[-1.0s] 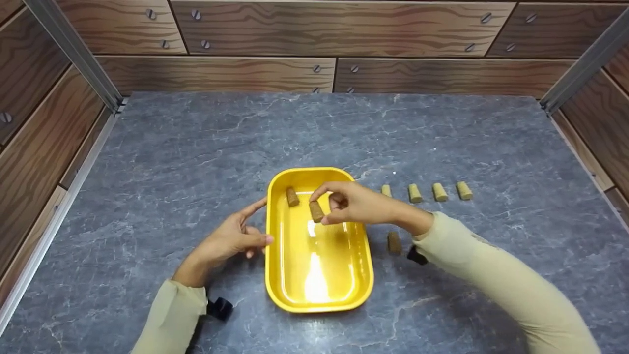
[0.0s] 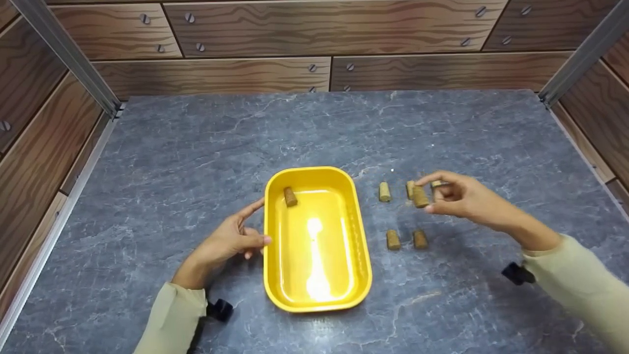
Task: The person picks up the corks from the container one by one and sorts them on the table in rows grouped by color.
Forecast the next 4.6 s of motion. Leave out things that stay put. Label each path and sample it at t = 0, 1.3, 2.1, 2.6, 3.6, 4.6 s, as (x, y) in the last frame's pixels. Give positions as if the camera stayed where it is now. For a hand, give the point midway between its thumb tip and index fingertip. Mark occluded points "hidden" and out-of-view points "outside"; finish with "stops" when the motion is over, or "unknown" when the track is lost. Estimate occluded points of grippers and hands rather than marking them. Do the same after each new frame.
dark brown cork: (420, 197) (449, 234) stops
right hand: (426, 203) (454, 238) (456, 218) (408, 181) (306, 191) (302, 203)

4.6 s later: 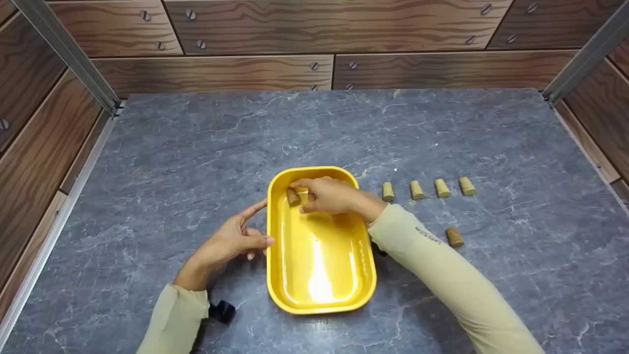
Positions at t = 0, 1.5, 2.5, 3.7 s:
dark brown cork: (293, 197) (338, 189) (443, 190) (485, 233)
right hand: (305, 202) (347, 193) (450, 197) (489, 236)

